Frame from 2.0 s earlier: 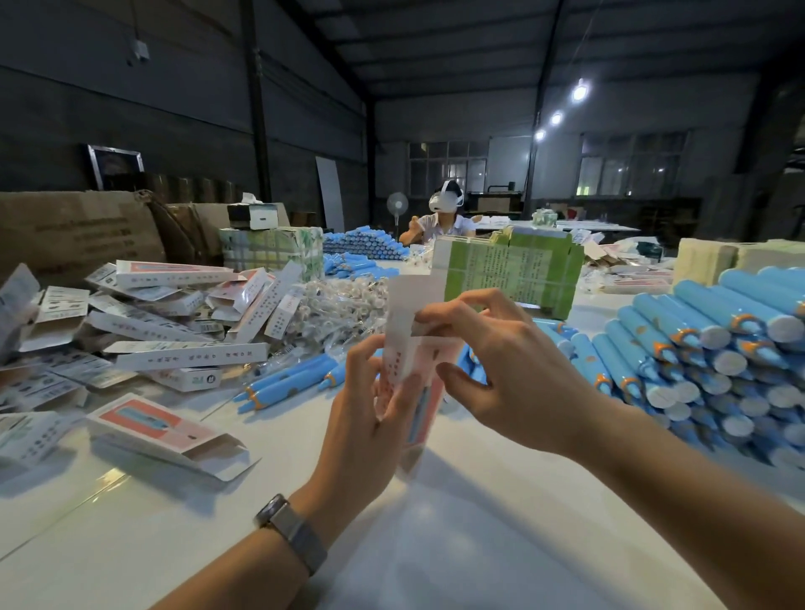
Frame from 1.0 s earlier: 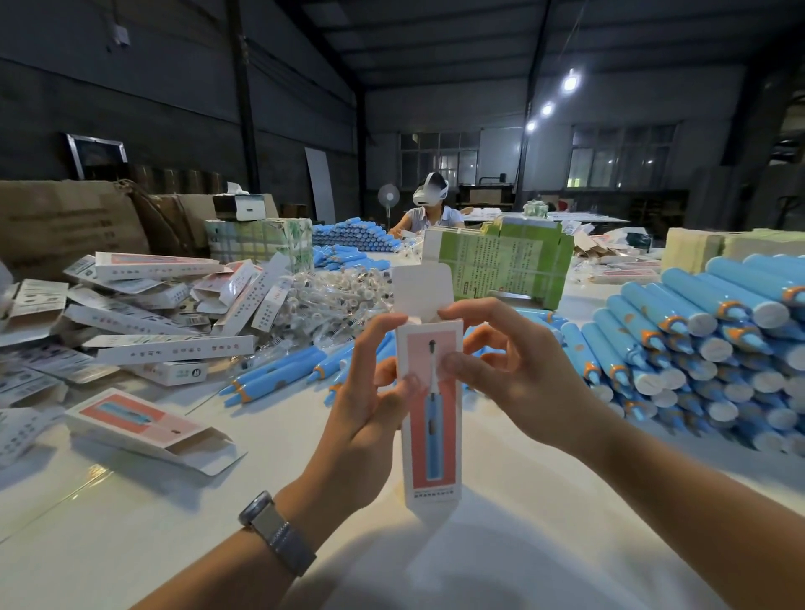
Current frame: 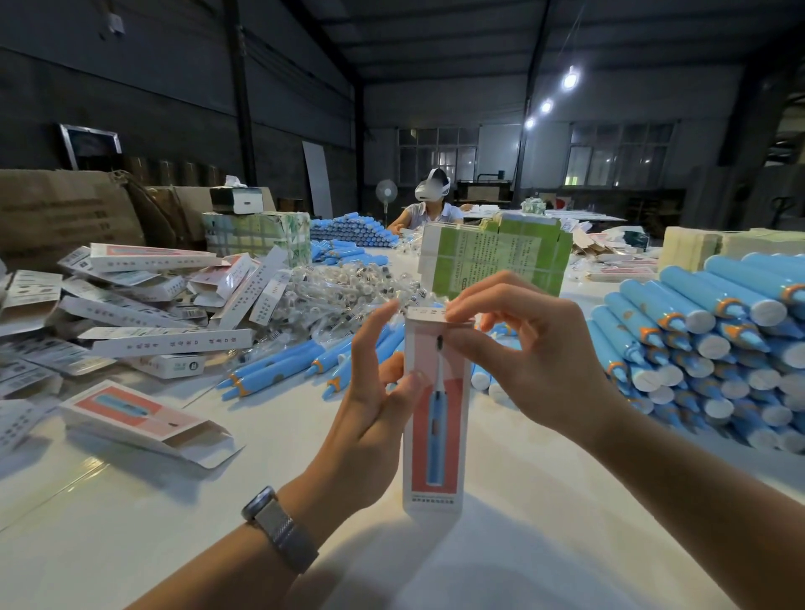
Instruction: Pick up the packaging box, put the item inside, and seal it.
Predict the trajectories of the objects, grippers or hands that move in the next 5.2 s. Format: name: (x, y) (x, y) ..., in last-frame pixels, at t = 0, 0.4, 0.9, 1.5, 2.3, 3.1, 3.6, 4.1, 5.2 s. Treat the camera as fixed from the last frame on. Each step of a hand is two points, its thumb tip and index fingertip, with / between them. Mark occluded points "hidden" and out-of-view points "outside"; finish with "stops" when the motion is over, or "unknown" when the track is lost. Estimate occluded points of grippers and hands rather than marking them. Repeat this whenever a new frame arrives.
left hand: (419, 369)/(408, 305) (425, 376)/(428, 314) (427, 376)/(427, 318) (431, 381)/(431, 309) (435, 381)/(423, 300) (433, 378)/(429, 314) (431, 374)/(433, 318) (423, 378)/(430, 332) (450, 393)/(407, 299)
right hand: (444, 331)/(450, 306) (446, 326)/(451, 322) (445, 325)/(437, 319) (448, 320)/(440, 320) (453, 315)/(451, 316) (452, 332)/(447, 321) (445, 335)/(442, 317) (441, 331)/(438, 324) (421, 349)/(429, 296)

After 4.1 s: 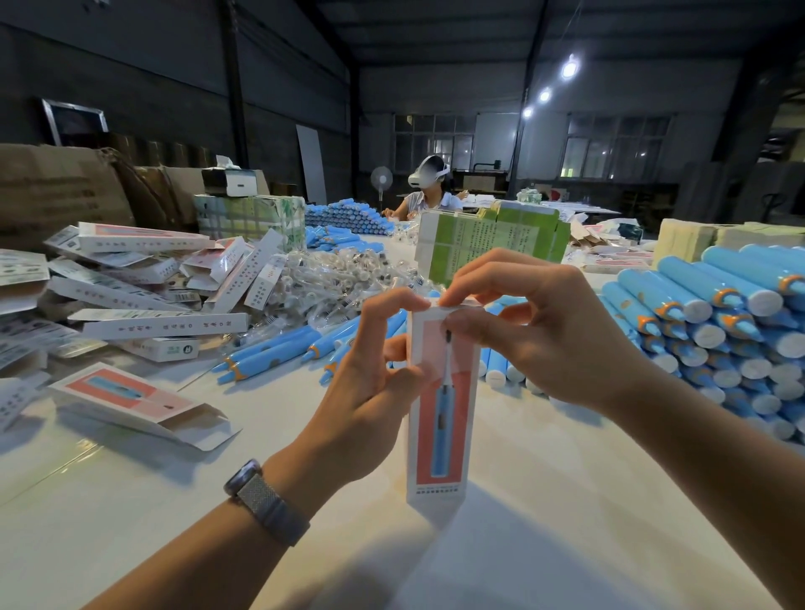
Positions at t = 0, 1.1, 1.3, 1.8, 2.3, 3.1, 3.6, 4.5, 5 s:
pink and white toothbrush box: (443, 402) (432, 388) (448, 385) hidden hidden outside outside hidden hidden
pink and white toothbrush box: (163, 325) (163, 325) (163, 325) hidden hidden hidden hidden (204, 323) (278, 237)
left hand: (425, 362)/(433, 314) (452, 376)/(410, 281) (441, 369)/(406, 273) unknown
right hand: (445, 314)/(441, 307) (424, 333)/(431, 280) (435, 344)/(435, 272) unknown

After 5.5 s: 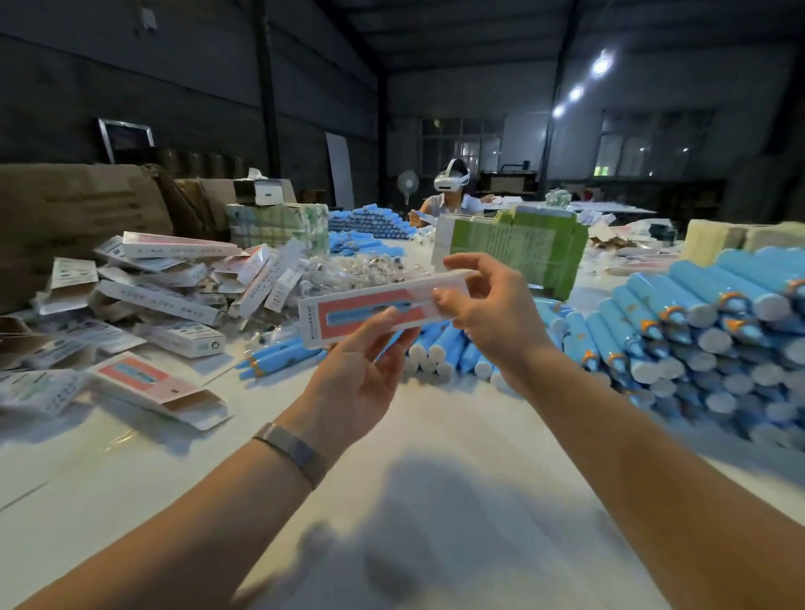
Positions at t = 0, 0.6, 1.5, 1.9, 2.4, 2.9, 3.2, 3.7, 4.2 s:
pink and white toothbrush box: (384, 309) (421, 351) (409, 347) (409, 349) (408, 348) (405, 343) (410, 344) (411, 343) (400, 333)
blue electric toothbrush handle: hidden hidden hidden (495, 379) (510, 348) (509, 283) (522, 209) (473, 232) (439, 262)
left hand: (403, 312)/(400, 311) (438, 357)/(415, 345) (422, 354)/(407, 341) (425, 358)/(408, 344) (424, 359)/(409, 343) (416, 351)/(401, 338) (416, 355)/(407, 338) (416, 355)/(399, 341) (410, 352)/(384, 343)
right hand: (429, 291)/(437, 262) (439, 280)/(438, 251) (493, 366)/(491, 360) (485, 376)/(495, 367) (499, 338)/(505, 330) (499, 290)/(512, 269) (515, 195)/(500, 202) (439, 251)/(510, 149) (425, 267)/(452, 220)

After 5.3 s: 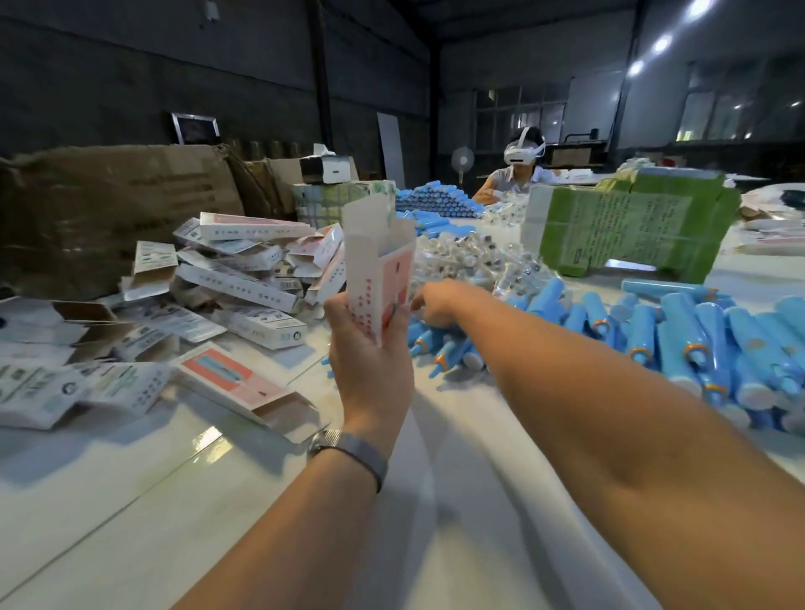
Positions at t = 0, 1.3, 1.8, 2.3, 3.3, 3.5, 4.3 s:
pink and white toothbrush box: (380, 277) (503, 305) (560, 322) (594, 356) (672, 415) (675, 419) (684, 418)
brush head in clear wrapper: hidden (639, 193) (640, 260) hidden hidden hidden hidden
left hand: (400, 305)/(362, 302) (515, 334)/(490, 320) (582, 366)/(543, 336) (617, 377)/(571, 321) (635, 354)/(661, 284) (637, 354)/(672, 286) (645, 323)/(648, 266)
right hand: (431, 316)/(418, 310) (644, 199)/(710, 119) (630, 269)/(639, 245) (613, 307)/(570, 286) (652, 347)/(715, 302) (659, 348)/(718, 308) (711, 292)/(717, 271)

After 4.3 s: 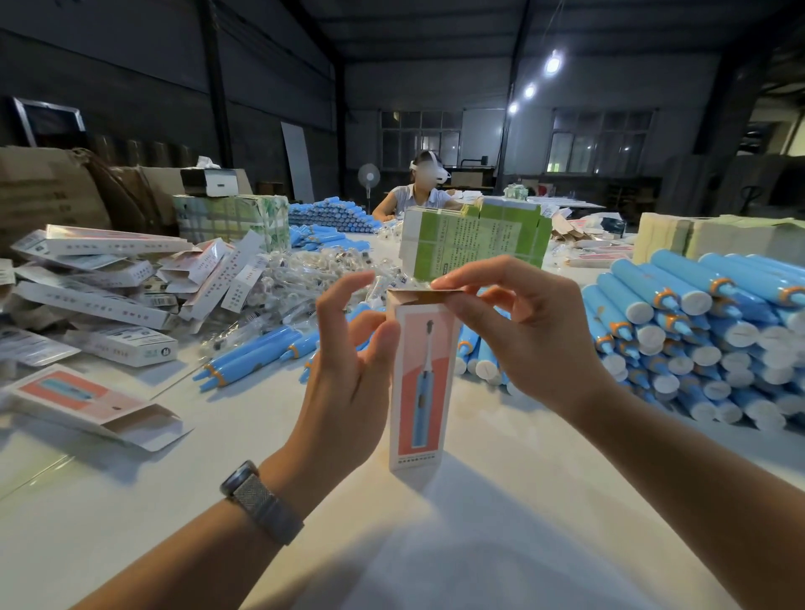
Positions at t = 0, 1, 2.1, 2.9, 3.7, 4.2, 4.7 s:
left hand: (393, 318)/(391, 280) (396, 304)/(406, 289) (403, 303)/(416, 297) (404, 288)/(414, 294) (429, 318)/(411, 293) (418, 312)/(409, 297) (412, 311)/(413, 302)
right hand: (444, 297)/(442, 283) (439, 318)/(440, 301) (437, 310)/(435, 302) (436, 294)/(430, 290) (446, 299)/(432, 299) (446, 310)/(442, 291) (443, 319)/(442, 300)

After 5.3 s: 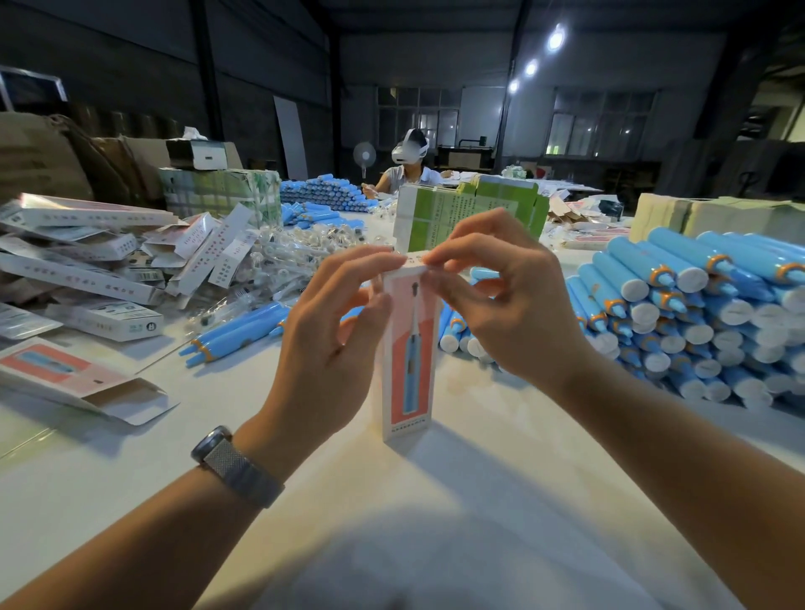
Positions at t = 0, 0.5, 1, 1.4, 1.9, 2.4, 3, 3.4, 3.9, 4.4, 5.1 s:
pink and white toothbrush box: (76, 277) (76, 277) (76, 277) (76, 277) (76, 277) (76, 277) (76, 277) (39, 271) (369, 212) (459, 277) (449, 292)
left hand: (377, 289)/(407, 263) (379, 307)/(372, 271) unknown
right hand: (425, 273)/(424, 263) (397, 350)/(428, 261) unknown

